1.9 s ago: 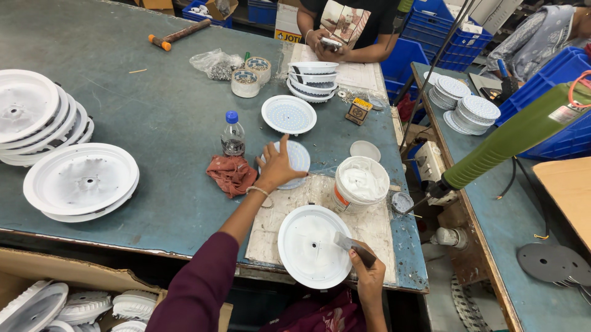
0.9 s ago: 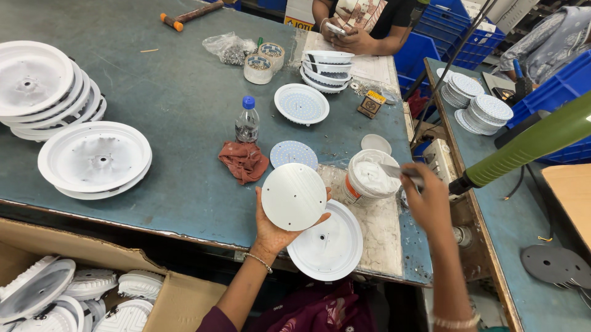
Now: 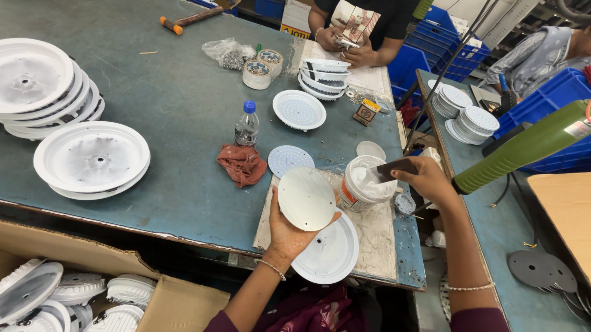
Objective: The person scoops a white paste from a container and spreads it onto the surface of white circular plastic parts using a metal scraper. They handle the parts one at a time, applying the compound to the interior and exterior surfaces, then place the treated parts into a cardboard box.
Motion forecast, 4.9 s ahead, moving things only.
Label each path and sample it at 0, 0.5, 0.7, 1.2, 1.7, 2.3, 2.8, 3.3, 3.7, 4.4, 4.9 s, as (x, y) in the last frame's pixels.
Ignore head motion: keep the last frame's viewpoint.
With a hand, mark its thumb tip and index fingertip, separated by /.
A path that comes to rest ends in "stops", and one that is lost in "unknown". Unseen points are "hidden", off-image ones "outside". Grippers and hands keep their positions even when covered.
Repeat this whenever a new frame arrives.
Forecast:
round LED board with metal back: (307, 199) (316, 203) (317, 204) (323, 208) (322, 218) (327, 232) (332, 238) (342, 247) stops
metal scraper: (392, 170) (403, 169) (404, 168) (353, 210) (323, 227) (352, 227) (368, 234) (367, 236) (370, 246) (361, 242) (366, 242)
left hand: (271, 187)/(313, 177) (282, 191)/(321, 183) (284, 191)/(324, 184) (290, 197)/(327, 191) (298, 210)/(329, 205) (312, 224)/(332, 219) (320, 235)/(334, 222) (341, 259)/(346, 226) (342, 255)/(346, 227) (338, 240)/(345, 222) (331, 231)/(348, 231)
right hand: (394, 175)/(391, 169) (408, 174)/(405, 165) (409, 173)/(407, 164) (347, 213)/(346, 192) (328, 254)/(321, 225) (348, 230)/(347, 213) (363, 234)/(365, 226) (358, 233)/(359, 233) (363, 246)/(363, 241) (353, 245)/(357, 235) (359, 242)/(362, 228)

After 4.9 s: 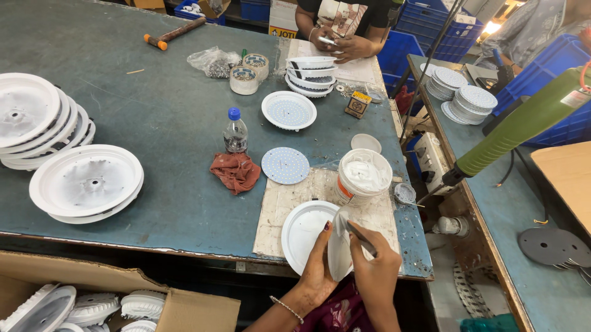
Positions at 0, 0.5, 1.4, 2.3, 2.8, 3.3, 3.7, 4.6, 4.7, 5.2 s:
round LED board with metal back: (340, 244) (338, 243) (330, 241) (329, 234) (326, 233) (328, 236) (334, 241) (334, 244) (333, 243) (337, 246)
metal scraper: (358, 237) (352, 273) (367, 265) (363, 248) (353, 272) (350, 257) (363, 235) (356, 265) (352, 277) (336, 248)
left hand: (324, 229)/(343, 227) (318, 220)/(346, 224) (303, 217)/(336, 219) (308, 226)/(334, 218) (308, 227)/(326, 212) (307, 225)/(332, 216) (314, 235)/(333, 223) (312, 235)/(340, 226) (311, 234)/(338, 226) (314, 236)/(342, 235)
right hand: (352, 238)/(354, 223) (348, 268)/(345, 256) (359, 265)/(356, 252) (355, 254)/(355, 239) (347, 270)/(345, 257) (349, 260)/(346, 245) (353, 239)/(353, 226) (356, 265)/(352, 251) (352, 277)/(347, 264) (349, 257)/(342, 240)

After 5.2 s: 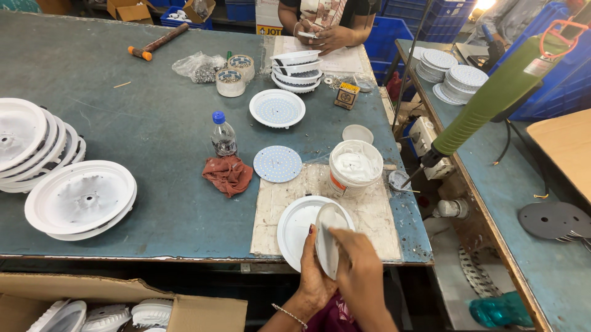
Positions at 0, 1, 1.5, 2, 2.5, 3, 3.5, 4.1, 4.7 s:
round LED board with metal back: (332, 238) (337, 246) (324, 238) (312, 229) (291, 206) (319, 234) (318, 232) (305, 218) (272, 99)
white round plastic housing: (316, 236) (316, 236) (316, 236) (316, 236) (316, 236) (316, 236) (316, 236) (303, 218) (272, 99)
metal scraper: (329, 240) (369, 239) (359, 274) (340, 276) (386, 217) (385, 216) (384, 215) (380, 216) (378, 218)
left hand: (309, 230)/(337, 226) (309, 224)/(344, 223) (295, 216)/(332, 214) (279, 210)/(312, 201) (299, 215)/(300, 186) (332, 258)/(340, 228) (302, 237)/(290, 204) (271, 227)/(273, 216) (265, 111)/(252, 109)
right hand: (342, 247)/(334, 231) (370, 241)/(358, 225) (359, 275)/(349, 258) (355, 289)/(336, 259) (382, 220)/(385, 210) (381, 219)/(384, 208) (380, 219)/(383, 207) (375, 220)/(379, 208) (373, 222)/(376, 211)

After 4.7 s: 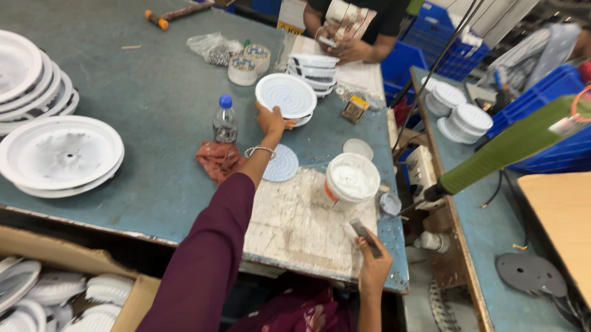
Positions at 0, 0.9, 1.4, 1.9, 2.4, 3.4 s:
metal scraper: (366, 237) (366, 238) (364, 237) (359, 210) (356, 209) (377, 241)
left hand: (276, 106)/(263, 101) (185, 191)/(195, 182) (184, 195)/(182, 182) (180, 203)/(180, 193) (191, 198)/(187, 194) (275, 291)/(278, 287)
right hand: (361, 240)/(365, 229) (359, 239)/(364, 228) (359, 243)/(361, 232) (348, 225)/(349, 216) (345, 220)/(350, 209) (373, 244)/(378, 232)

